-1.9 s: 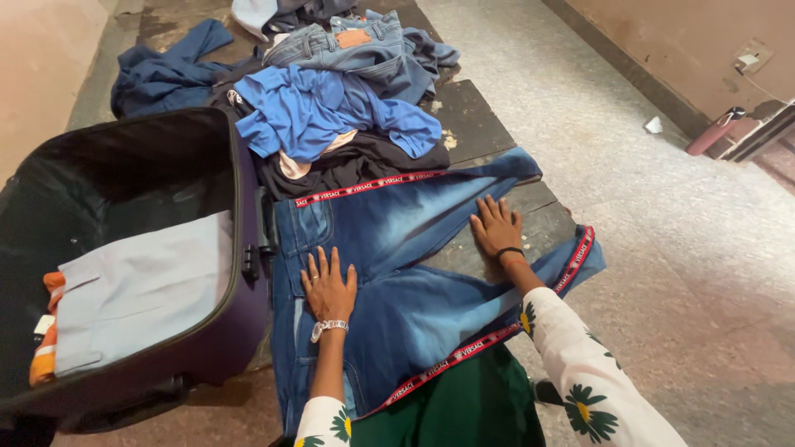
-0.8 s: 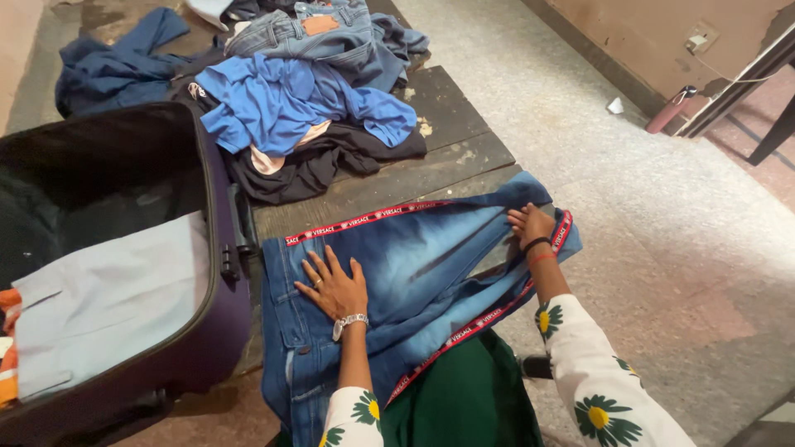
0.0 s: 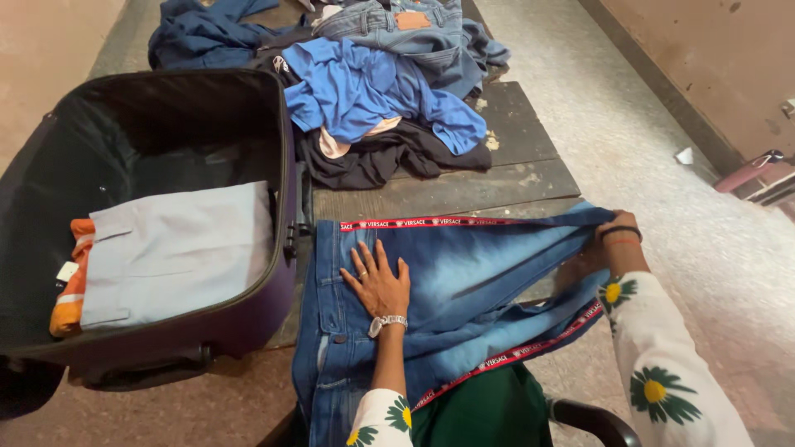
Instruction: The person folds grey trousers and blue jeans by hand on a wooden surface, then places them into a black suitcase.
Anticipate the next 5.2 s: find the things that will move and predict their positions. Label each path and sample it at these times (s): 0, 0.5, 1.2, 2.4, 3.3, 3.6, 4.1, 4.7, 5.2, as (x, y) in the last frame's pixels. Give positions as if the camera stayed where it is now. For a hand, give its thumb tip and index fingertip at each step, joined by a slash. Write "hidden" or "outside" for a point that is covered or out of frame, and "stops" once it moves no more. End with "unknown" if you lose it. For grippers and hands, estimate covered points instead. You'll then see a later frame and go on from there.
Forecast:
blue jeans with red side stripes: (441, 304) (442, 304) (442, 305) (433, 307) (447, 306) (446, 303) (448, 291) (444, 287) (446, 283)
left hand: (399, 261)/(375, 241) (397, 258)/(373, 239) (392, 255)/(366, 237) (388, 255)/(363, 238) (393, 253)/(368, 235) (391, 256)/(366, 238) (393, 229)/(370, 209) (388, 224)/(365, 204) (394, 229)/(373, 211)
right hand: (613, 199)/(603, 203) (579, 169)/(578, 175) (562, 205)/(586, 192) (557, 214)/(572, 188) (561, 207)/(578, 178) (561, 201)/(571, 182) (523, 220)/(536, 199) (518, 216)/(533, 195) (434, 236)/(440, 209)

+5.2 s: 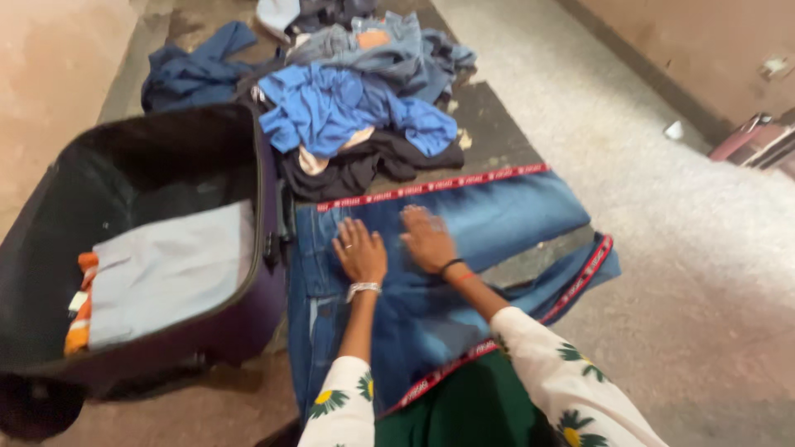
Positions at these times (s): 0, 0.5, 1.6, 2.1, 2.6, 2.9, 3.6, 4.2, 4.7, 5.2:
blue jeans with red side stripes: (429, 279) (429, 292) (422, 296) (430, 296) (431, 292) (431, 292) (431, 292) (435, 294) (433, 295) (423, 295)
left hand: (374, 234)/(353, 220) (380, 260)/(361, 242) (395, 368)/(402, 361) (393, 404)/(406, 401) (395, 405)/(401, 401) (400, 402)/(406, 400) (403, 406)/(410, 404) (370, 402)/(390, 402) (364, 397)/(377, 398) (362, 348)/(377, 356)
right hand: (412, 237)/(415, 211) (500, 238)/(514, 215) (611, 305)/(617, 312) (587, 269)/(615, 269) (598, 293)/(602, 298) (609, 370)/(607, 376) (598, 387)/(594, 388) (594, 253)/(596, 262) (585, 256)/(595, 271) (650, 246)/(649, 248)

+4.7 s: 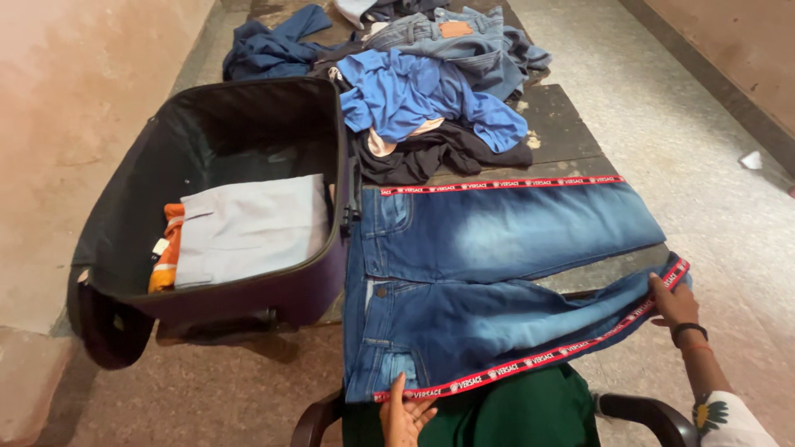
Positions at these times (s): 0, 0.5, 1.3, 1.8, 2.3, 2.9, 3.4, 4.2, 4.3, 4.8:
blue jeans with red side stripes: (491, 283) (490, 279) (492, 242) (495, 218) (494, 213) (490, 204) (485, 201) (488, 211) (489, 211) (492, 218)
left hand: (400, 378)/(411, 381) (410, 328)/(423, 337) (418, 256)/(428, 262) (410, 208)/(421, 220) (400, 189)/(402, 197) (405, 201)/(397, 193) (413, 196)/(389, 181) (411, 202)/(390, 185) stops
right hand: (648, 270)/(657, 287) (728, 267)/(725, 269) (738, 237)/(742, 241) (717, 206)/(726, 205) (683, 177)/(695, 188) (663, 173)/(680, 182) (634, 169)/(657, 185) (557, 185)/(561, 182) (560, 180)/(567, 179) (556, 182)/(565, 175)

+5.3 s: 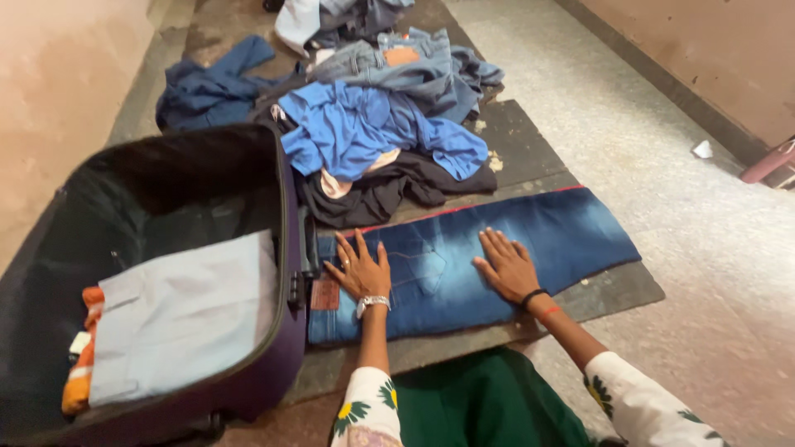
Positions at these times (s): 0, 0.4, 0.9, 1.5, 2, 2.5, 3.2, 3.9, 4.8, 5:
blue jeans with red side stripes: (470, 267) (473, 268) (469, 269) (468, 269) (476, 270) (480, 271) (482, 269) (482, 268) (495, 259) (504, 260)
right hand: (484, 259)/(491, 231) (539, 248)/(550, 220) (604, 234)/(627, 235) (618, 231)/(616, 248) (641, 252)/(633, 234) (651, 247)/(653, 244) (669, 241)/(668, 236) (671, 235)/(684, 215) (749, 170)/(722, 167) (737, 171)/(717, 161)

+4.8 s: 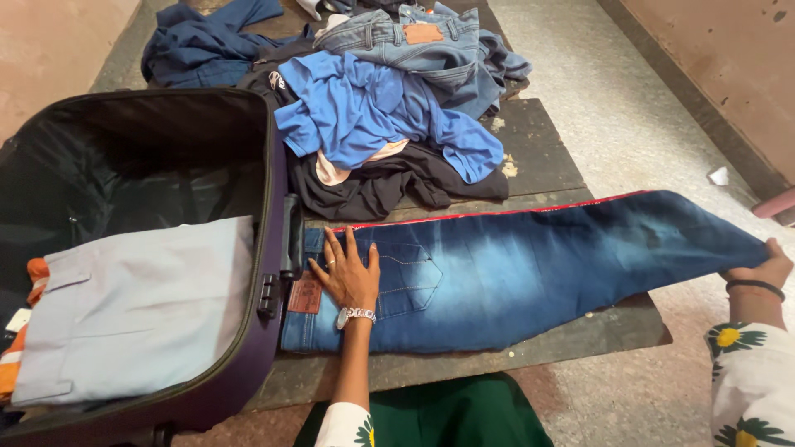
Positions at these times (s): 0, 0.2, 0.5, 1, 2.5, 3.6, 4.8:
blue jeans with red side stripes: (497, 276) (506, 277) (506, 277) (505, 278) (460, 275) (439, 279) (438, 277)
right hand: (779, 224)/(750, 215) (765, 222)/(745, 207) (749, 212)/(736, 199) (745, 188)/(736, 176) (538, 221)/(523, 219) (454, 302)/(446, 256) (454, 296)/(443, 257)

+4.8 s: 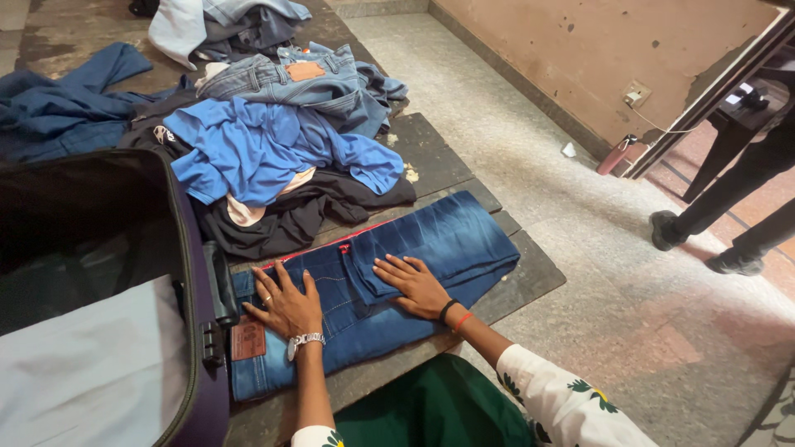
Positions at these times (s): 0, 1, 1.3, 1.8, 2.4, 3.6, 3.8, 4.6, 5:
blue jeans with red side stripes: (375, 288) (371, 290) (370, 296) (370, 294) (376, 273) (420, 270) (423, 271) (423, 274) (420, 276)
left hand: (305, 274)/(274, 260) (304, 274)/(272, 262) (308, 276)/(302, 278) (338, 263)/(330, 286) (354, 242)/(354, 252) (363, 287)/(353, 289) (365, 296)/(336, 284) (404, 290)/(380, 270) (406, 291)/(382, 270)
right hand: (394, 301)/(375, 267) (394, 265)/(397, 258) (362, 321)/(346, 284) (375, 285)/(368, 263) (377, 323)/(370, 304) (484, 248)/(487, 229) (490, 277)/(490, 260) (461, 244)/(466, 216) (485, 234)/(513, 221)

